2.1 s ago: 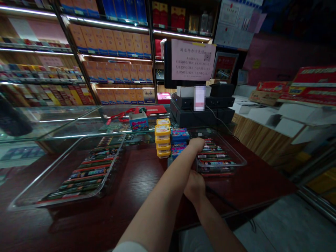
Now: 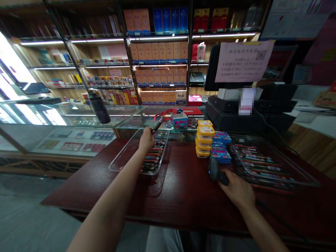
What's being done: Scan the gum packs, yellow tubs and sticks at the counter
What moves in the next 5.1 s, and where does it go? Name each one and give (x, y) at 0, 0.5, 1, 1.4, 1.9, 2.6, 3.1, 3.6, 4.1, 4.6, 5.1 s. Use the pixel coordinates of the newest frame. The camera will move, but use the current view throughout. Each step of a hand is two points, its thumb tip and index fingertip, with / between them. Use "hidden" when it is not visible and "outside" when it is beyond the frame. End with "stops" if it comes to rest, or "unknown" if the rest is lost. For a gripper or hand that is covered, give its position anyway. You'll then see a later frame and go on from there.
black handheld barcode scanner: (216, 172) (216, 173) (210, 174) (206, 175) (206, 173) (209, 168) (216, 173) (206, 159) (215, 174) (211, 170) (212, 171)
dark wrapped stick with pale label: (157, 125) (183, 146) (182, 153) (182, 154) (182, 154) (193, 144) hidden hidden hidden hidden hidden
left hand: (154, 134)/(153, 131) (183, 155)/(183, 149) (180, 162)/(179, 155) (179, 162)/(180, 156) (179, 162)/(179, 156) (190, 154)/(190, 147) (245, 147)/(248, 145) (248, 152)/(255, 152) (239, 150)/(245, 146) (154, 142)/(157, 141) (152, 160)/(154, 157)
right hand: (221, 178)/(221, 172) (222, 180)/(222, 173) (211, 187)/(211, 180) (206, 188)/(205, 179) (208, 183)/(209, 175) (214, 176)/(214, 167) (214, 173)/(216, 169) (218, 172)/(217, 169) (216, 175)/(216, 165) (216, 176)/(216, 170) (216, 177)/(216, 171)

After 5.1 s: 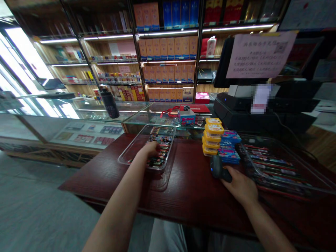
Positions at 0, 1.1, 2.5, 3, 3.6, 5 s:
red and black wrapped stick: hidden (185, 130) (194, 159) (194, 159) (194, 153) hidden
left hand: (159, 155)/(160, 152) (188, 134)/(188, 129) (196, 155)/(196, 152) (195, 155)/(197, 152) (197, 154)/(194, 144) (271, 161)/(274, 157)

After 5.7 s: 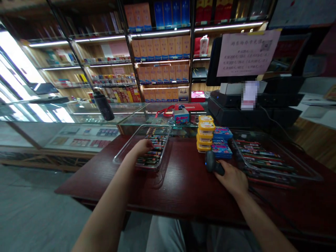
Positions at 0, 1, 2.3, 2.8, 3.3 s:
black handheld barcode scanner: (213, 164) (212, 163) (209, 163) (205, 168) (201, 172)
dark wrapped stick with pale label: hidden (177, 129) (184, 150) (181, 150) hidden
left hand: (152, 149)/(154, 149) (173, 137)/(175, 131) (180, 152)/(183, 150) (179, 151)/(180, 155) unknown
right hand: (216, 169)/(218, 163) (217, 168)/(218, 162) (208, 175)/(210, 168) (205, 181)/(206, 174) (201, 185)/(201, 176)

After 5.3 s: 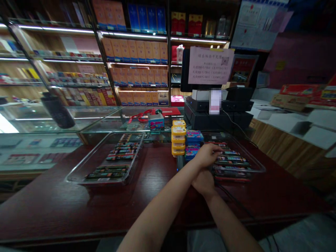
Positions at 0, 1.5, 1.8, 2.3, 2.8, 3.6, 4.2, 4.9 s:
black handheld barcode scanner: hidden (184, 169) (184, 169) (182, 172) (178, 179) (182, 170) (187, 172) (179, 164)
orange-red and dark wrapped stick: hidden (142, 140) (157, 164) (155, 164) (155, 166) (155, 164) (215, 151) hidden
left hand: (219, 154)/(224, 151) (143, 148)/(142, 145) (158, 160)/(160, 161) (153, 160)/(158, 163) (155, 160)/(160, 164) (158, 163)/(160, 163) (210, 154)/(213, 147) (220, 154)/(229, 154)

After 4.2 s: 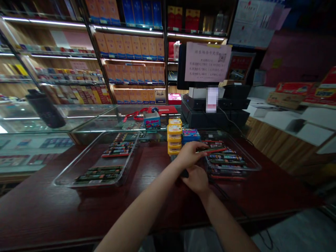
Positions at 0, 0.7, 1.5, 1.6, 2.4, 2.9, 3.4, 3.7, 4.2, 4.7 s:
black handheld barcode scanner: (183, 173) (174, 164) (179, 172) (179, 172) (178, 172) (179, 172) (176, 173) (176, 172) stops
red and dark wrapped stick: hidden hidden hidden hidden (117, 142) (148, 163) (151, 166) (151, 168) (151, 169) (153, 161)
left hand: (206, 154)/(209, 147) (216, 153)/(225, 153) (111, 168)/(113, 167) (107, 174)/(112, 171) (117, 148)/(115, 141) (148, 159)/(153, 158) (152, 167)/(155, 159) stops
right hand: (183, 175)/(183, 167) (185, 173)/(183, 165) (183, 178)/(184, 169) (183, 178)/(184, 169) (183, 178)/(183, 169) (184, 178)/(183, 168) (176, 184)/(178, 174) (175, 184)/(177, 176) (176, 184)/(178, 177) (179, 178)/(180, 167)

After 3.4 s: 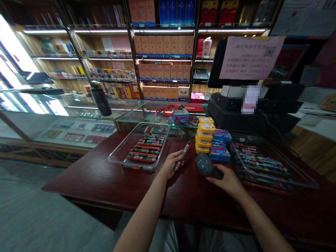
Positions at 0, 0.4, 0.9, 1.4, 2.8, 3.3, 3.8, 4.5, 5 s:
red and black wrapped stick: hidden hidden hidden hidden hidden hidden hidden (158, 133) (179, 156)
left hand: (184, 157)/(185, 150) (185, 159)/(186, 152) (185, 158)/(186, 152) (187, 159)/(186, 151) (266, 168)/(274, 170) (213, 144)/(216, 143) (148, 153)/(150, 152) (157, 137)/(158, 131) (181, 152)/(184, 156)

